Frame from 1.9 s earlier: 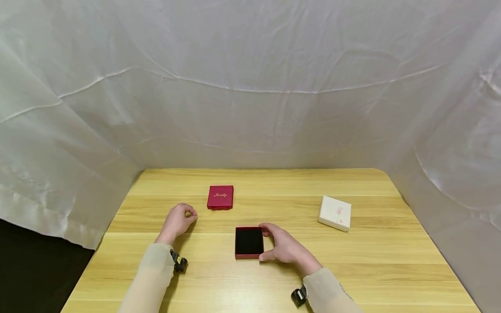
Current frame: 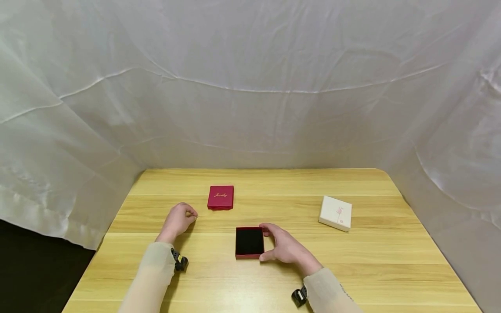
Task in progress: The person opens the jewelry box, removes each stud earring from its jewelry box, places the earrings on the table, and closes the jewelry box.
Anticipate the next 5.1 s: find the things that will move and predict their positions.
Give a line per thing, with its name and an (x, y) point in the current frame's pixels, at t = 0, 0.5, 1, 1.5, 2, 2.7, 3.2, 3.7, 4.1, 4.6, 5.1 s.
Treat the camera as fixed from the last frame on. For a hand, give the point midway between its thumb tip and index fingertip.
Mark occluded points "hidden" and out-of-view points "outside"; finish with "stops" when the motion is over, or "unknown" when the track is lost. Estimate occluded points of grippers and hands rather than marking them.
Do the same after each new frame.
red jewelry box lid with gold lettering: (221, 197) (221, 197) (221, 197) (221, 197) (223, 197) (222, 199) (223, 200) (226, 199) (235, 207) (244, 222) (247, 229)
left hand: (197, 217) (198, 217) (204, 206) (218, 199) (220, 199) (219, 200) (219, 201) (223, 202) (231, 211) (240, 224) (244, 231)

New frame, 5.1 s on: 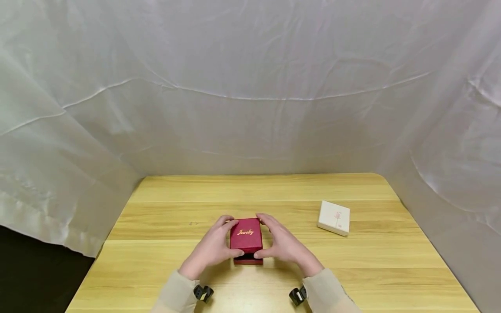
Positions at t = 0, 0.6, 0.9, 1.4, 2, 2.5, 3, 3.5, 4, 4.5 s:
red jewelry box lid with gold lettering: (246, 234) (248, 242) (247, 243) (248, 245) (247, 246) (247, 247) (248, 248) (248, 247) (248, 248) (235, 245)
left hand: (243, 235) (242, 243) (242, 245) (242, 247) (242, 248) (242, 250) (242, 251) (242, 244) (242, 244) (230, 241)
right hand: (257, 233) (257, 240) (257, 242) (257, 245) (257, 247) (256, 248) (257, 249) (258, 242) (259, 241) (247, 244)

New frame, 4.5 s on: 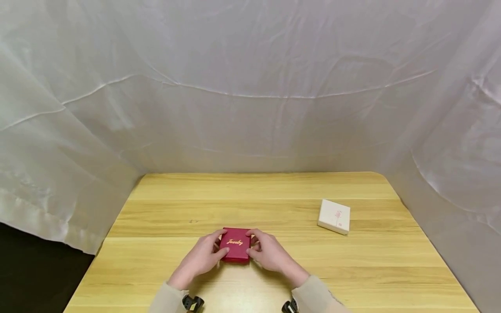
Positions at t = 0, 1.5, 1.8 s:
red jewelry box lid with gold lettering: (236, 243) (190, 241) (189, 240)
left hand: (230, 239) (183, 235) (182, 235)
right hand: (247, 243) (201, 240) (200, 240)

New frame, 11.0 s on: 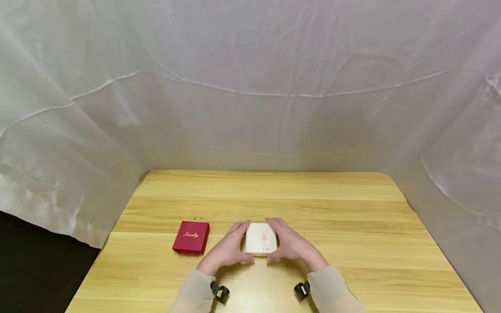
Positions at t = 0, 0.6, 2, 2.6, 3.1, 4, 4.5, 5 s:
white jewelry box lid with pink print: (261, 238) (261, 238) (261, 238) (261, 238) (261, 237) (260, 236) (262, 235) (274, 227)
right hand: (268, 238) (268, 239) (267, 239) (268, 238) (268, 236) (268, 235) (269, 233) (281, 227)

